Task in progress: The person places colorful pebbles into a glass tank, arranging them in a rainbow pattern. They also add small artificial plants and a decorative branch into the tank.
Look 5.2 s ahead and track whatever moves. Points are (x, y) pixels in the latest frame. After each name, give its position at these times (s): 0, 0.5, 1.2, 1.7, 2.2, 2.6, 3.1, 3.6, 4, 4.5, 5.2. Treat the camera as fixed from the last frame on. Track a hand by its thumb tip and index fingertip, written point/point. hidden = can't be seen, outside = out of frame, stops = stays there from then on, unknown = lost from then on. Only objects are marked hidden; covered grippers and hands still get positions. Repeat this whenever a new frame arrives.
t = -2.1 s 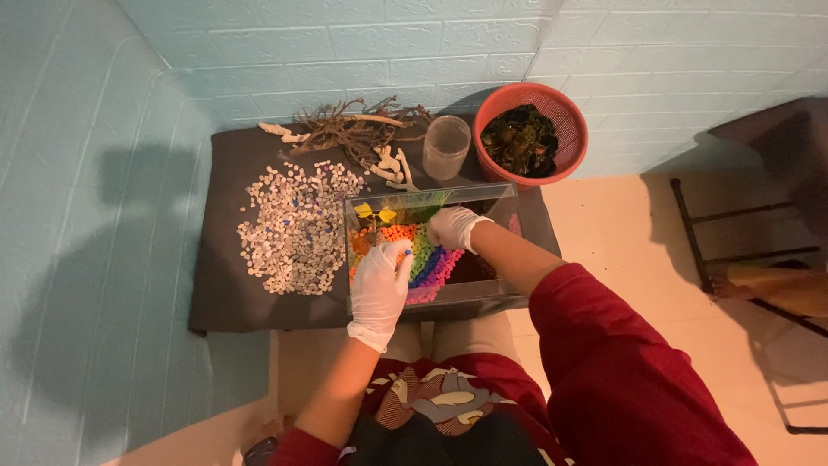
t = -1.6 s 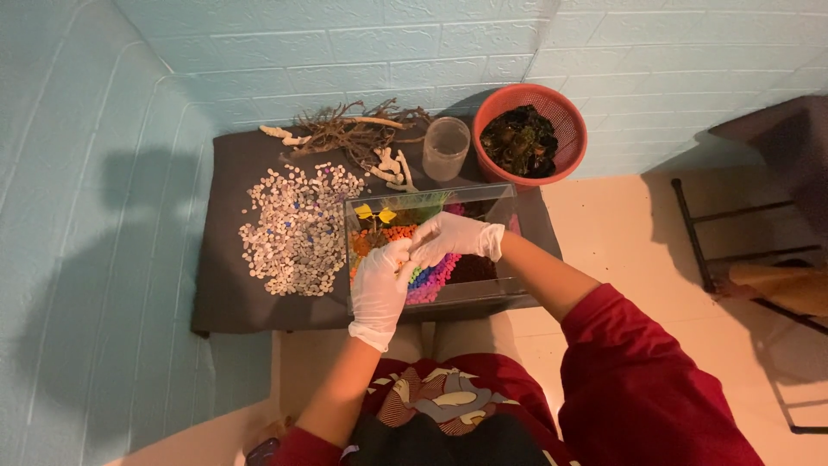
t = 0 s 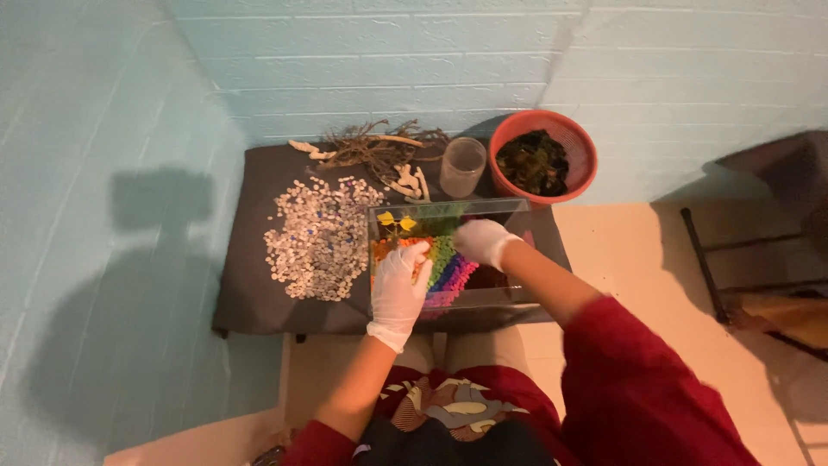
small blue pebble: hidden hidden hidden hidden hidden hidden hidden hidden (330, 216) (429, 239) (437, 253)
left hand: (428, 261)/(426, 246) (291, 244)/(291, 238) (297, 237)/(293, 241) (296, 237)/(292, 239) (298, 228)/(295, 233) (301, 232)/(298, 233) (300, 237)/(300, 241) (299, 242)/(302, 246) (328, 227)/(332, 218) (423, 241)/(423, 233) (414, 251)/(415, 254)
right hand: (462, 248)/(468, 253) (479, 262)/(483, 259) (483, 260)/(486, 259) (481, 259)/(485, 258) (479, 258)/(483, 259) (478, 259)/(482, 259) (478, 258)/(481, 258) (478, 257)/(483, 257) (474, 259)/(476, 256) (429, 245)/(428, 238) (440, 257)/(437, 253)

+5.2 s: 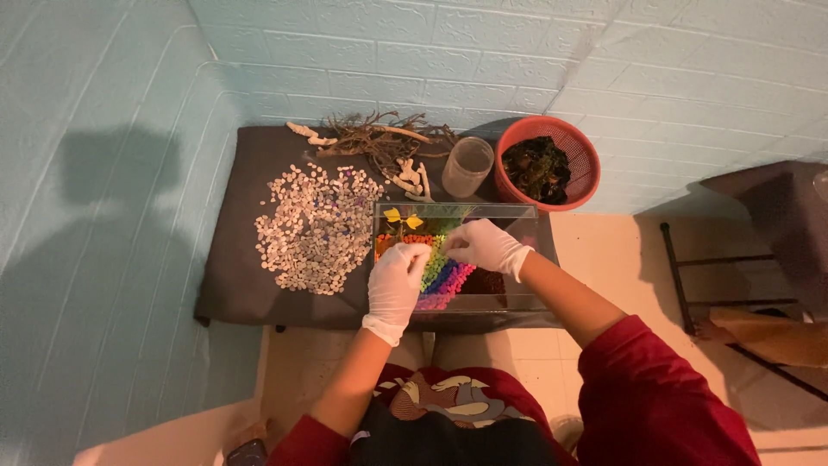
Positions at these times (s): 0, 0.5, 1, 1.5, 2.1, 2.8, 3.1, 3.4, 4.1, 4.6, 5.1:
left hand: (427, 251)/(427, 254) (419, 253)/(420, 248) (418, 252)/(420, 248) (419, 250)/(421, 247) (420, 250)/(419, 247) (419, 251)/(420, 248) (419, 251)/(421, 248) (419, 252)/(421, 249) (420, 252)/(421, 250) (312, 237)/(319, 229) (327, 234)/(326, 235)
right hand: (447, 257)/(444, 252) (457, 246)/(458, 249) (455, 245)/(456, 251) (424, 259)/(438, 249) (424, 281)/(433, 275) (458, 245)/(461, 250) (462, 244)/(465, 252) (462, 246)/(465, 254) (463, 242)/(465, 252) (473, 272)/(473, 264) (474, 269)/(479, 267)

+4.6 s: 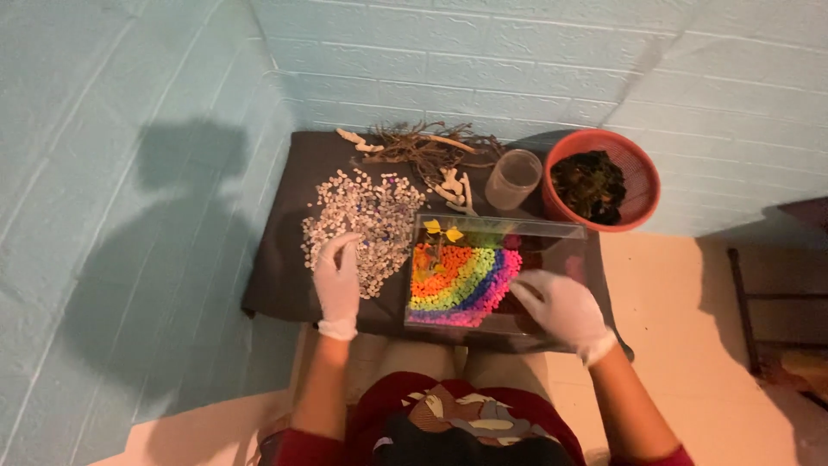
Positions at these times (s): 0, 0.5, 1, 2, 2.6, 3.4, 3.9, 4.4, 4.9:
left hand: (351, 241)/(358, 234) (366, 237)/(365, 238) (387, 234)/(385, 231) (376, 228)/(377, 225) (479, 277)/(481, 270) (471, 272)/(471, 263) (473, 273)/(470, 253) stops
right hand: (509, 288)/(510, 279) (510, 285)/(516, 282) (511, 285)/(516, 283) (514, 283)/(516, 281) (478, 280)/(477, 266) (503, 249)/(504, 255) (482, 272)/(480, 262) (499, 258)/(500, 257) (498, 255)/(500, 260)

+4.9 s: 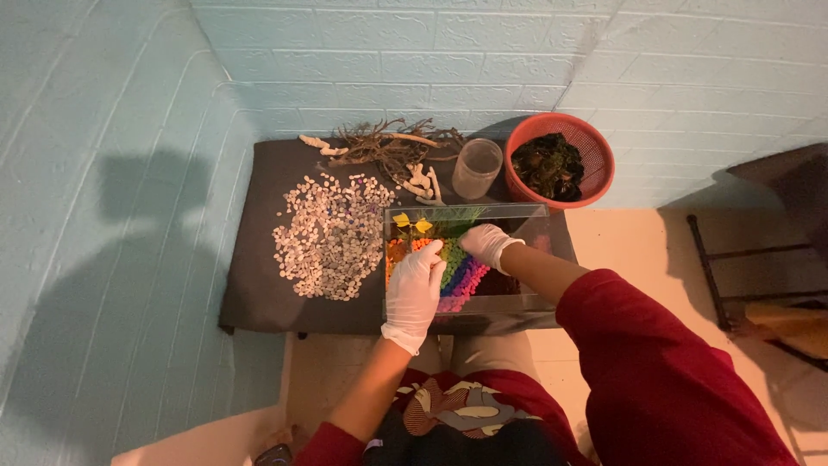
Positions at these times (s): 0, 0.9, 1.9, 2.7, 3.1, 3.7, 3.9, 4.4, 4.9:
small blue pebble: hidden hidden hidden hidden hidden hidden hidden (401, 260) (453, 259)
left hand: (442, 262)/(437, 241) (440, 262)/(437, 243) (319, 216)/(324, 214) (316, 204)/(318, 203) (351, 220)/(349, 223) (351, 231)/(336, 219) (347, 224)/(349, 230) (401, 268)/(398, 257) (440, 261)/(434, 253)
right hand: (471, 246)/(474, 250) (475, 239)/(477, 247) (485, 265)/(488, 262) (488, 264)/(491, 261) (487, 263)/(491, 261) (487, 262)/(491, 263) (487, 262)/(492, 260) (453, 260)/(450, 259) (452, 262)/(450, 254)

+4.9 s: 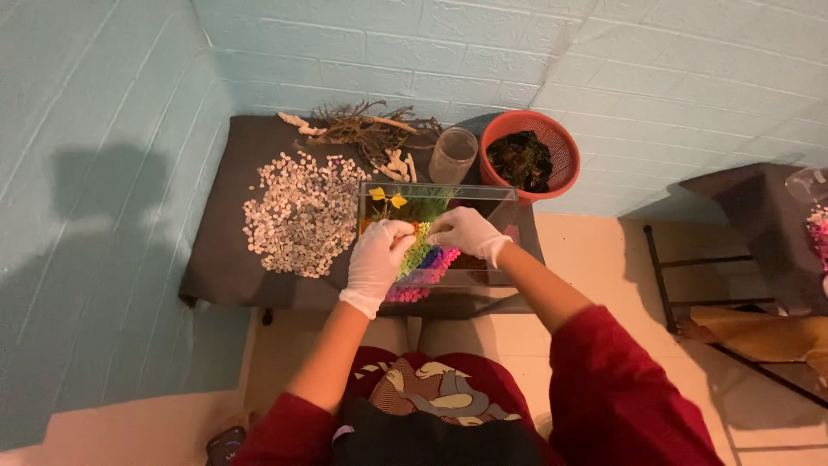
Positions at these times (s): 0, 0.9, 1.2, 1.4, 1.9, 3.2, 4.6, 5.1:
left hand: (417, 237)/(411, 229) (410, 234)/(410, 229) (410, 236)/(405, 229) (408, 237)/(404, 233) (407, 235)/(404, 238) (410, 225)/(410, 231) (338, 209)/(328, 209) (340, 217)/(335, 208)
right hand: (427, 242)/(425, 235) (424, 254)/(418, 255) (408, 242)/(397, 234) (411, 241)/(402, 232) (424, 263)/(422, 258) (467, 223)/(455, 226) (495, 249)/(483, 245) (493, 247)/(481, 246)

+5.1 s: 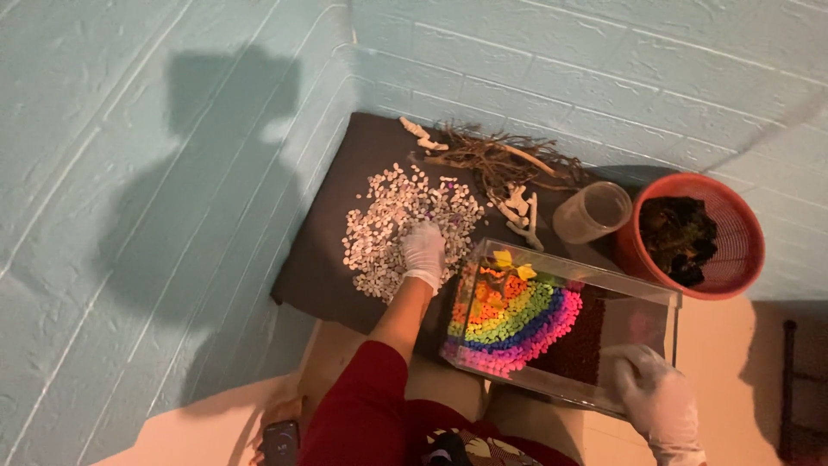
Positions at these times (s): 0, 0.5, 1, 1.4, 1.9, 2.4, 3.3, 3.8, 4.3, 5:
left hand: (434, 246)/(432, 234) (439, 218)/(448, 228) (394, 216)/(405, 213) (491, 313)/(499, 313) (526, 330)/(533, 324) (495, 322)/(518, 316) (489, 320)/(509, 316) stops
right hand: (621, 364)/(604, 354) (627, 367)/(607, 358) (619, 364)/(600, 356) (593, 360)/(582, 346) (564, 347)/(565, 337) (513, 336)/(507, 331) (506, 343)/(500, 341) (532, 353)/(520, 355) (512, 360)/(509, 357) (509, 360)/(512, 354)

